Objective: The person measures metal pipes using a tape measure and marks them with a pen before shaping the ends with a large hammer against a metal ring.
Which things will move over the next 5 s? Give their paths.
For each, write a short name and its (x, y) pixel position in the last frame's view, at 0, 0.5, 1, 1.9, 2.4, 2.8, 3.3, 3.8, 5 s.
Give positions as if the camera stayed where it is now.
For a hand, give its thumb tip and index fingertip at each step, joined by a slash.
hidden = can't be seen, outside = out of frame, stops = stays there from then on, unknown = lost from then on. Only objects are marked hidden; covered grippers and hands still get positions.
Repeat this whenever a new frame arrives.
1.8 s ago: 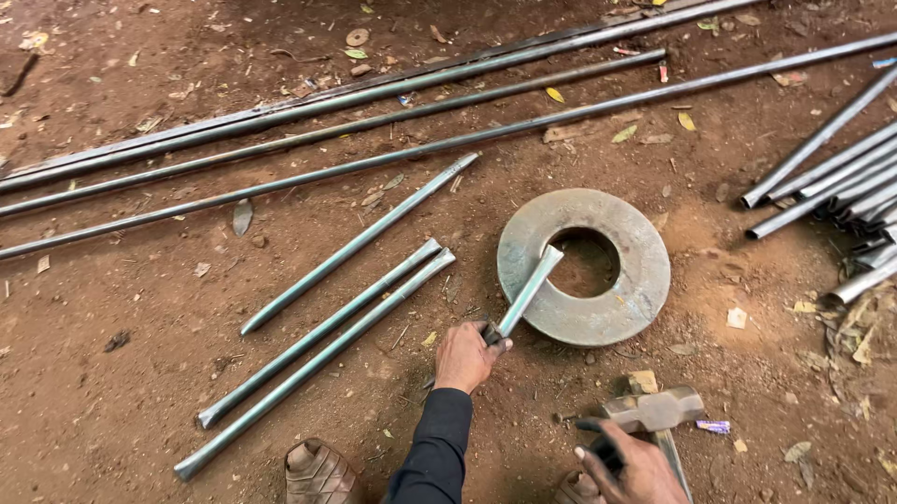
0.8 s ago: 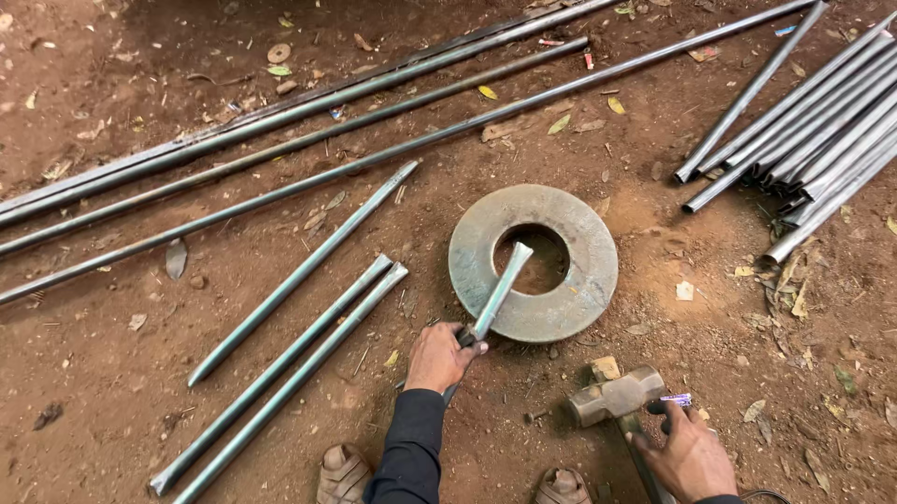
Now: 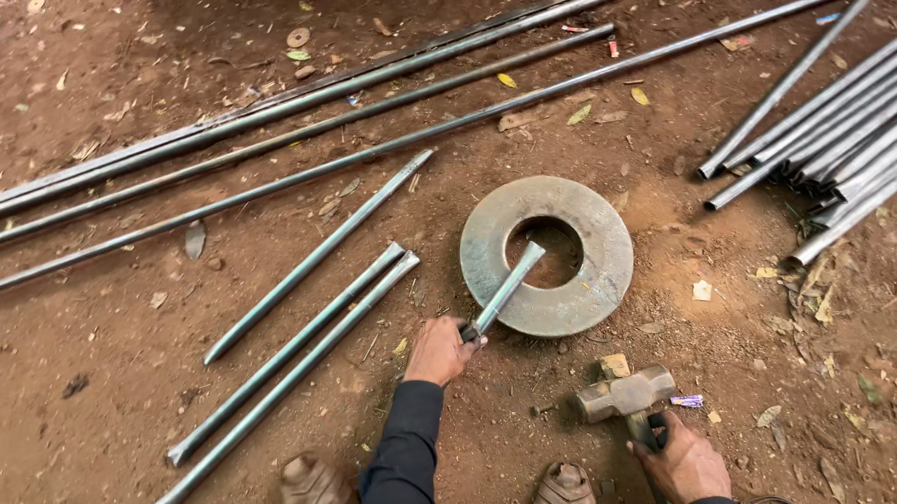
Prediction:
large hammer with wooden handle: (628, 398) (633, 397) (633, 389) (631, 397) (629, 397) (630, 397) (630, 396) (634, 371) (624, 271)
short steel chisel: (469, 332) (470, 329) (414, 305) (451, 270) (451, 270) (449, 269) (453, 271) (487, 272) (436, 277)
left hand: (480, 341)/(471, 333) (486, 341)/(474, 339) (427, 287)/(428, 303) (463, 252)/(471, 257) (464, 250)/(471, 261) (462, 249)/(467, 273) (467, 254)/(474, 272) (508, 271)/(495, 289) (449, 262)/(451, 277)
right hand: (635, 444)/(662, 419) (639, 445)/(666, 423) (645, 440)/(671, 411) (626, 440)/(657, 439) (627, 441)/(654, 444) (628, 441)/(656, 440) (626, 438)/(661, 427) (637, 418)/(655, 428) (622, 323)/(648, 290)

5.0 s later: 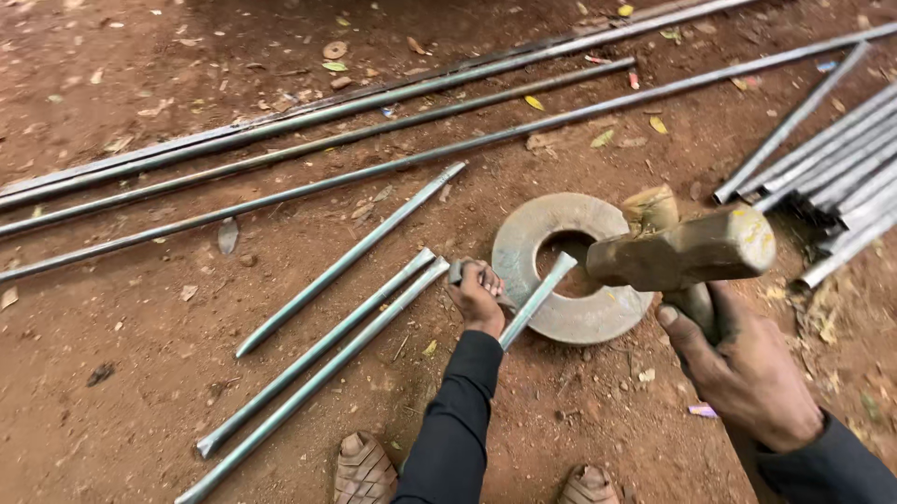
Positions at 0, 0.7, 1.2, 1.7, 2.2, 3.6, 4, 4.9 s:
large hammer with wooden handle: (680, 259) (757, 201) (594, 270) (596, 317) stops
short steel chisel: (462, 276) (532, 280) (489, 265) (479, 325) (485, 322) (497, 322) (495, 323) (472, 283)
short metal pipe with flattened end: (513, 330) (513, 330) (513, 330) (502, 367) (524, 353) (518, 328) (513, 327) (513, 322)
left hand: (476, 262)/(477, 276) (547, 279)/(542, 287) (508, 247)/(507, 263) (498, 335)/(472, 337) (507, 349)/(483, 329) (501, 352)/(487, 330) (506, 352)/(490, 336) (480, 263)/(484, 280)
right hand: (662, 312)/(680, 285) (710, 268)/(711, 262) (594, 319)/(619, 310) (616, 360)/(639, 346) (613, 355)/(635, 345) stops

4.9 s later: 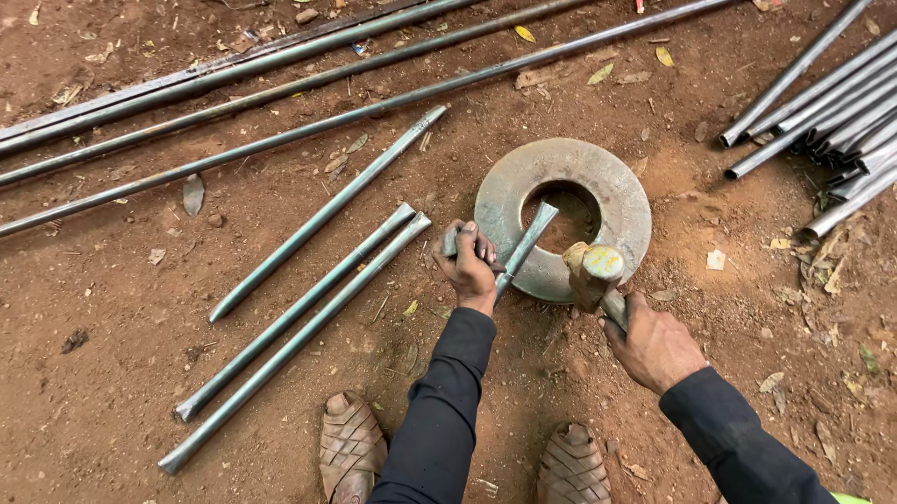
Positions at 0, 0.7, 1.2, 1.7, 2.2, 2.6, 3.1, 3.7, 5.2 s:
large hammer with wooden handle: (598, 280) (598, 280) (596, 280) (596, 279) (597, 281) (599, 282) (599, 281) (614, 218) (674, 211)
short steel chisel: (460, 245) (460, 243) (461, 241) (465, 241) (465, 242) (467, 241) (467, 240) (509, 244) (476, 247)
left hand: (469, 223)/(473, 242) (469, 223)/(472, 243) (471, 222)/(475, 238) (480, 225)/(484, 232) (479, 223)/(483, 235) (481, 223)/(485, 236) (488, 227)/(492, 236) (526, 240)/(521, 258) (494, 250)/(484, 266)
right hand: (608, 323)/(632, 312) (606, 325)/(632, 315) (606, 325)/(631, 314) (603, 324)/(629, 315) (604, 325)/(630, 315) (606, 325)/(631, 319) (608, 325)/(633, 317) (618, 275)/(639, 238) (663, 283)/(687, 240)

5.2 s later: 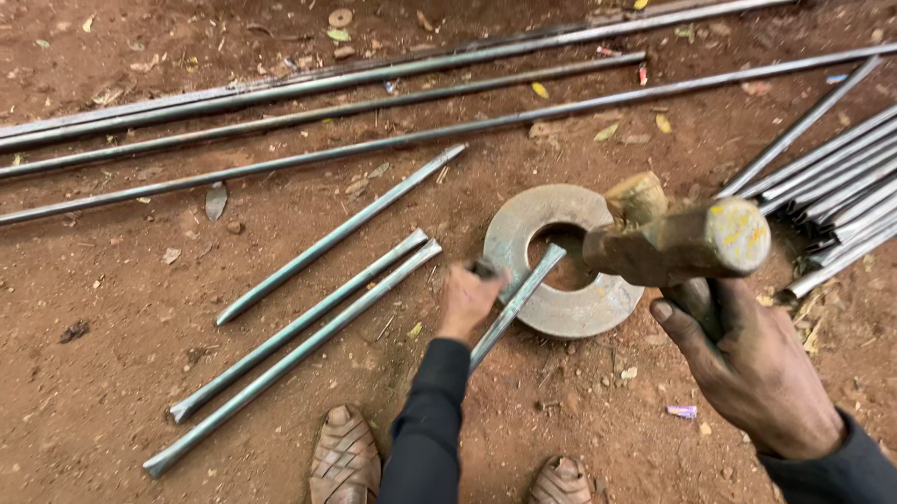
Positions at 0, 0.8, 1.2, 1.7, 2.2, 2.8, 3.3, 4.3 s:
large hammer with wooden handle: (676, 249) (608, 319) (600, 316) (598, 319) (619, 317) (606, 322) (618, 323) (581, 261)
short steel chisel: (484, 272) (491, 315) (484, 306) (450, 267) (480, 276) (471, 268) (498, 266) hidden
short metal pipe with flattened end: (489, 340) (507, 328) (512, 317) (525, 321) stops
left hand: (501, 276)/(490, 290) (503, 331)/(482, 313) (505, 324)/(479, 311) (480, 249)/(469, 264) (476, 252)/(482, 265) (481, 251)/(486, 262) (517, 262)/(519, 270) (545, 292)/(549, 284)
right hand: (664, 312)/(685, 276) (613, 360)/(633, 349) (606, 359)/(629, 340) (618, 364)/(638, 354) (628, 359)/(646, 355) (615, 365)/(637, 358) (615, 363)/(634, 349) (603, 314)/(611, 295)

